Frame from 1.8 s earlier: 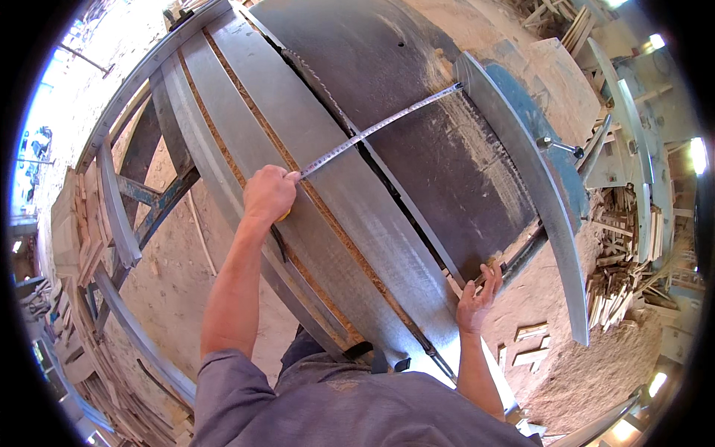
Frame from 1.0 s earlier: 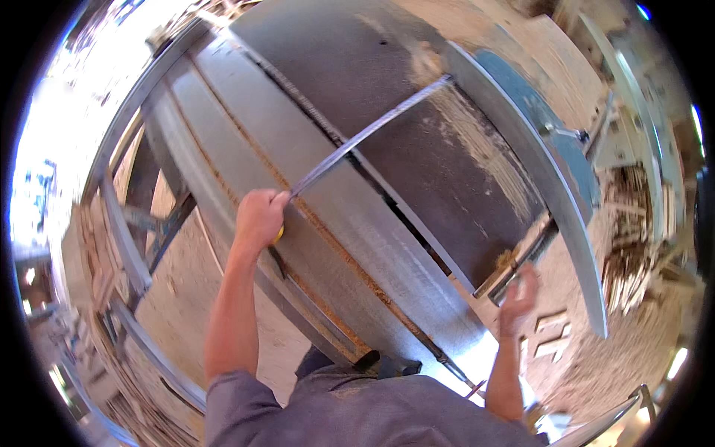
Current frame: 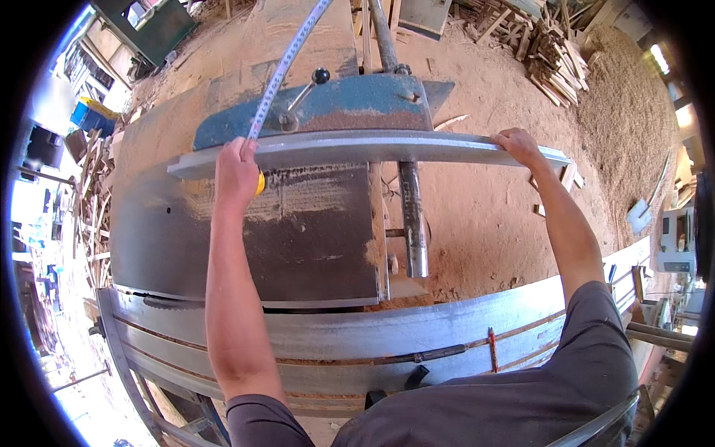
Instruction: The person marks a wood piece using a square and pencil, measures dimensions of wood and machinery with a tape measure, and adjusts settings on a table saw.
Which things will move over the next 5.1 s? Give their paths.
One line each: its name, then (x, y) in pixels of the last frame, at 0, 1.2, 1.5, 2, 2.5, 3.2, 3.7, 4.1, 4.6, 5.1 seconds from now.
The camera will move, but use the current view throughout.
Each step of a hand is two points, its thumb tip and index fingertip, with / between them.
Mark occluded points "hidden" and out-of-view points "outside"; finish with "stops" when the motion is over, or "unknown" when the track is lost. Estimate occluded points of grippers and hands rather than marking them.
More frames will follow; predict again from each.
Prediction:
yellow tape measure: (254, 180) (255, 398) (229, 384) (221, 376) (219, 374) (218, 374) (217, 373) (219, 373) (234, 375) (316, 405)
saw rip fence with blue base: (352, 136) (332, 125) stops
left hand: (245, 146)/(246, 156) (253, 372)/(261, 380) (233, 363)/(241, 369) (227, 359)/(235, 368) (224, 357)/(233, 366) (224, 357)/(232, 364) (224, 357)/(231, 365) (225, 357)/(232, 363) (234, 355)/(241, 366) (303, 371)/(307, 385)
right hand: (491, 134)/(497, 143) (218, 242)/(230, 247) (215, 232)/(225, 235) (209, 236)/(218, 239) (206, 235)/(216, 238) (209, 234)/(219, 237) (208, 233)/(218, 237) (208, 234)/(218, 238) (219, 252)/(230, 260) (497, 330)/(498, 323)

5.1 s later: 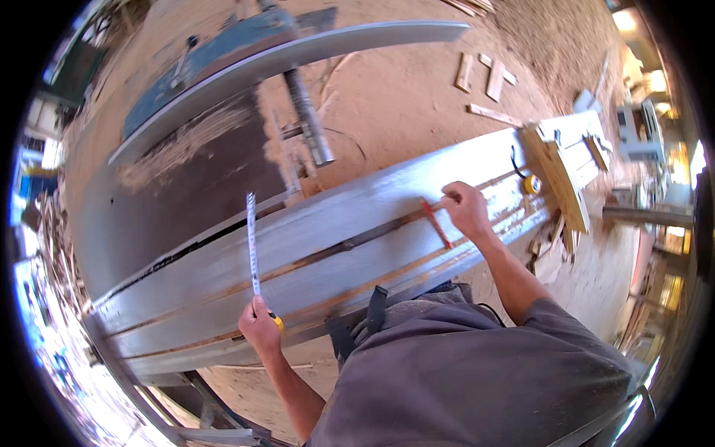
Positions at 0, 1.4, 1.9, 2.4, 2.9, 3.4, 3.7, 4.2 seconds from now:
yellow tape measure: (271, 323) (307, 306) (307, 306) (307, 306) (307, 306) (307, 306) (307, 306) hidden
dark metal rod: (369, 235) (407, 109) (323, 54) (310, 39) (301, 50) (300, 52) (340, 73) (378, 101)
left hand: (256, 295)/(266, 311) (227, 69)/(211, 65) (224, 63)/(203, 56) (232, 60)/(214, 55) (240, 58)/(219, 51) (246, 60)/(223, 51) (250, 52)/(225, 46) (271, 73)/(249, 65)
right hand: (439, 201)/(439, 195) (400, 112)/(404, 118) (326, 60)/(328, 60) (316, 41)/(313, 35) (304, 52)/(300, 49) (304, 52)/(302, 50) (337, 80)/(335, 78) (388, 105)/(370, 95)

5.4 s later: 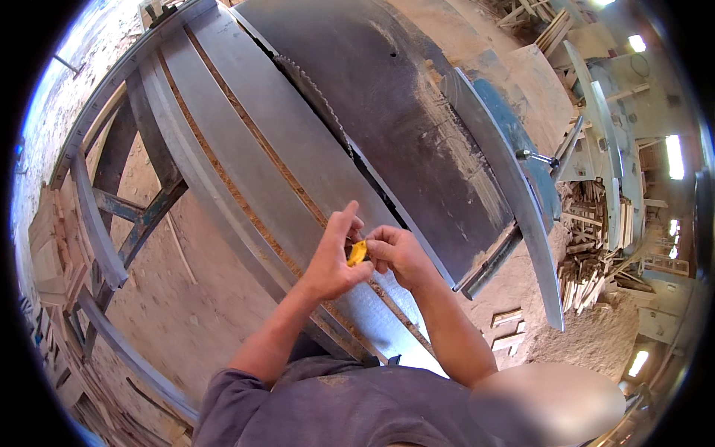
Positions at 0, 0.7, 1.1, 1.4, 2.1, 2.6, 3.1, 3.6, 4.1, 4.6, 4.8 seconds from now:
yellow tape measure: (356, 253) (252, 232) (264, 218) (271, 212) (271, 213) (273, 214) (272, 213) (273, 214) (277, 209) (310, 277) (324, 303)
left hand: (367, 267)/(353, 203) (259, 228)/(256, 228) (269, 210)/(265, 211) (277, 204)/(276, 204) (276, 204)/(274, 203) (278, 204)/(278, 205) (278, 203)/(278, 205) (279, 203)/(278, 205) (277, 200)/(276, 202) (321, 270)/(316, 265) (338, 295)/(333, 287)
right hand: (367, 244)/(365, 247) (430, 110)/(429, 117) (428, 106)/(426, 115) (433, 103)/(431, 110) (435, 104)/(433, 111) (436, 104)/(433, 113) (436, 104)/(432, 113) (437, 103)/(433, 113) (438, 108)/(429, 118) (526, 196)/(527, 189) (525, 191)/(522, 184)

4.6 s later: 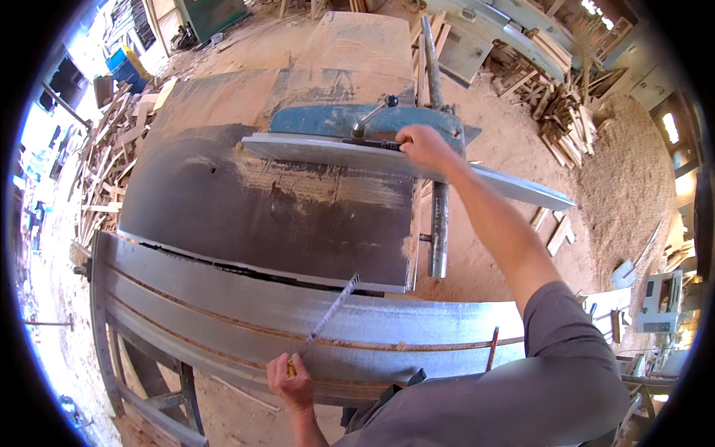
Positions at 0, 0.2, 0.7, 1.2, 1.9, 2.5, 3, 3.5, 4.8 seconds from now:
yellow tape measure: (292, 368) (317, 377) (330, 378) (329, 377) (330, 380) (332, 381) (320, 356) (283, 333) (242, 331)
dark metal rod: (389, 144) (376, 144) (419, 223) (420, 230) (418, 228) (402, 212) hidden hidden hidden
left hand: (293, 358)/(288, 357) (321, 365)/(312, 363) (331, 371)/(322, 363) (330, 369)/(320, 363) (330, 372)/(321, 366) (331, 373)/(323, 367) (317, 344)/(315, 336) (278, 324)/(270, 321) (237, 323)/(238, 327)
right hand: (404, 149)/(400, 142) (400, 145)/(394, 141) (429, 214)/(434, 204) (421, 239)/(421, 231) (418, 237)/(418, 230) (409, 202)/(407, 196) (356, 188)/(354, 176) (298, 279)/(300, 272) (264, 177)/(268, 182)

